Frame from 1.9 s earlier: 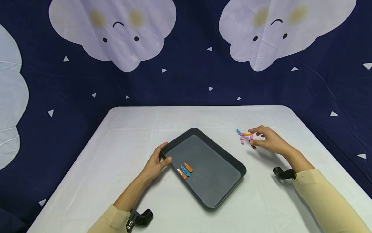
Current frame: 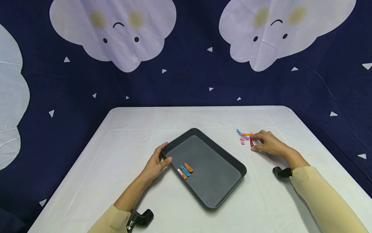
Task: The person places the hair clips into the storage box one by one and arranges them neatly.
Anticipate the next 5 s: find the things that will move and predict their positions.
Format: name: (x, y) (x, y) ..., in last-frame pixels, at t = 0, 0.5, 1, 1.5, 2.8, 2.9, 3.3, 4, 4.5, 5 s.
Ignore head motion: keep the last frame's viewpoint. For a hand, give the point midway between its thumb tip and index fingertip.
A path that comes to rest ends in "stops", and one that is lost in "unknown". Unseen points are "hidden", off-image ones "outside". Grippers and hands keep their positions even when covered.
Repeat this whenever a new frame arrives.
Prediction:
red hair clip: (252, 143) (251, 142) (251, 142) (251, 142) (252, 143) (251, 143) (251, 138) (234, 134) (217, 139) (202, 148)
right hand: (252, 143) (252, 142) (251, 142) (252, 143) (251, 144) (251, 143) (251, 139) (234, 135) (217, 140) (201, 149)

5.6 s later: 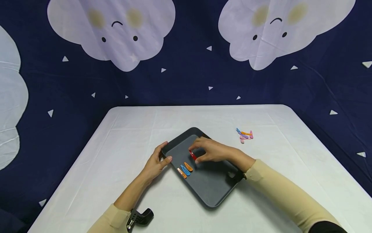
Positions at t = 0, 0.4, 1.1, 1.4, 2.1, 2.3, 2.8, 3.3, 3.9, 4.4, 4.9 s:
red hair clip: (193, 156) (192, 160) (191, 164) stops
right hand: (193, 157) (191, 161) (190, 165) (191, 166) (190, 166) (190, 165) (194, 155) (212, 135) (237, 126) (249, 128) (253, 132)

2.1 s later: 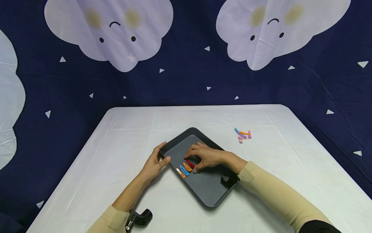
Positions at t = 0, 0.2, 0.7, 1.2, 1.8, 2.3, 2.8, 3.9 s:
right hand: (189, 166) (189, 165) (193, 155) (210, 135) (235, 126) (247, 128) (251, 132) (250, 134)

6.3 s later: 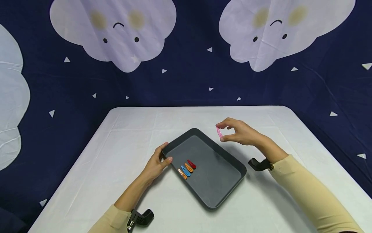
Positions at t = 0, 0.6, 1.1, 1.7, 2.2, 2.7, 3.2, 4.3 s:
bright pink hair clip: (219, 133) (203, 143) (196, 154) (195, 160) stops
right hand: (219, 134) (202, 144) (196, 155) (194, 162) (194, 163) (194, 164) (194, 164) (198, 151)

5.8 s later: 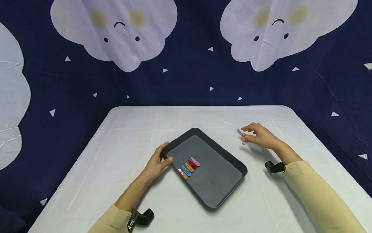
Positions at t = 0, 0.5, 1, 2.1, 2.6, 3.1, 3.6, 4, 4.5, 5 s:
pale pink hair clip: (244, 142) (244, 142) (243, 140) (243, 139) (241, 137) (234, 134) (224, 133) (216, 136) (205, 142) (199, 150)
right hand: (243, 135) (244, 138) (244, 139) (243, 139) (241, 137) (234, 134) (224, 134) (215, 137) (204, 143) (198, 151)

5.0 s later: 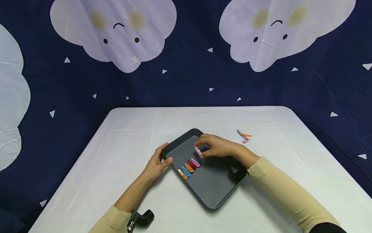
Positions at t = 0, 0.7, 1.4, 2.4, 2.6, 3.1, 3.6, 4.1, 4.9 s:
pale pink hair clip: (198, 151) (198, 158) stops
right hand: (198, 152) (197, 159) (197, 161) (196, 161) (196, 161) (197, 158) (206, 143) (223, 134) (246, 135)

